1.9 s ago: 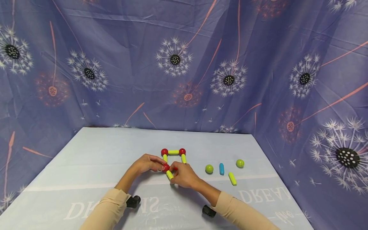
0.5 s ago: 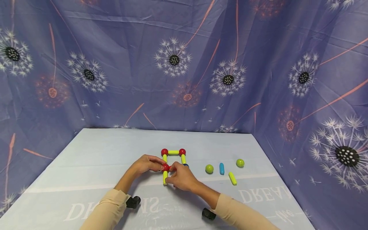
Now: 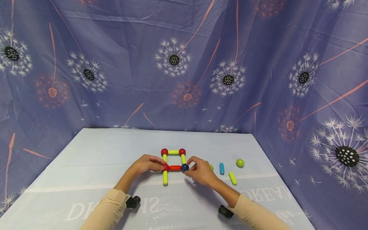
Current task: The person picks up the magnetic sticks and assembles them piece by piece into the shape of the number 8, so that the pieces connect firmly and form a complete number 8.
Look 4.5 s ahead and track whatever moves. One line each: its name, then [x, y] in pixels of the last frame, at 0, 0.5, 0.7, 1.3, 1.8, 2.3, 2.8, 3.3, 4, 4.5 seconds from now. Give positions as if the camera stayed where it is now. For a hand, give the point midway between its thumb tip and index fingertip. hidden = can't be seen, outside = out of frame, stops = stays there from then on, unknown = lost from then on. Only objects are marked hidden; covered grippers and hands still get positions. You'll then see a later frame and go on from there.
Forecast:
green magnetic ball: [211, 168] [210, 169] [209, 169] [209, 169] [198, 173] [179, 183] [167, 189] stops
left hand: [164, 167] [164, 167] [164, 167] [164, 167] [164, 167] [164, 167] [164, 167] [164, 167] [163, 168] [164, 176]
right hand: [186, 171] [204, 165] [208, 166] [208, 171] [197, 175] [177, 187] [164, 193] [164, 192] [199, 169] [216, 166]

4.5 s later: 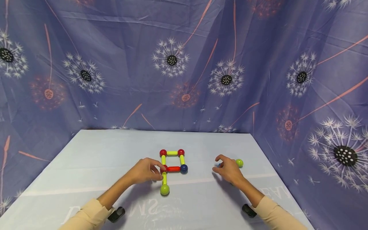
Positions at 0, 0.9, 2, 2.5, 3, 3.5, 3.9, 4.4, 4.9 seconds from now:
blue magnetic stick: [219, 166] [220, 168] [187, 183] [177, 190] stops
left hand: [163, 177] [165, 192] stops
right hand: [215, 166] [218, 171] [187, 187] [178, 193] [176, 192] [195, 176] [217, 164] [237, 159] [240, 161]

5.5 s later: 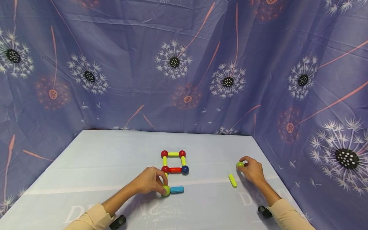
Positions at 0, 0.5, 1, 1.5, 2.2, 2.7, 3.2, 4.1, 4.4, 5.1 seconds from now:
green magnetic ball: [240, 166] [223, 167] [200, 182] [191, 187] [189, 189] stops
yellow-green magnetic stick: [233, 180] [233, 180] [233, 180] [233, 180] [233, 180] [233, 180] [233, 180] [232, 180] [226, 177] [199, 169]
right hand: [240, 166] [222, 167] [199, 183] [189, 190] [186, 191] [208, 175] [227, 173] [230, 180] [224, 176] [198, 168]

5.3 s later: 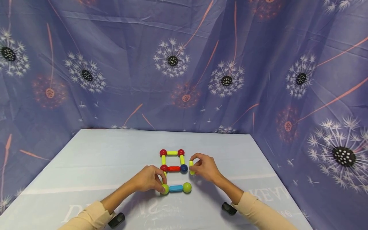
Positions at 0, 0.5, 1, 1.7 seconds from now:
yellow-green magnetic stick: [191, 167] [186, 174] [186, 177] [185, 177]
right hand: [190, 167] [184, 174] stops

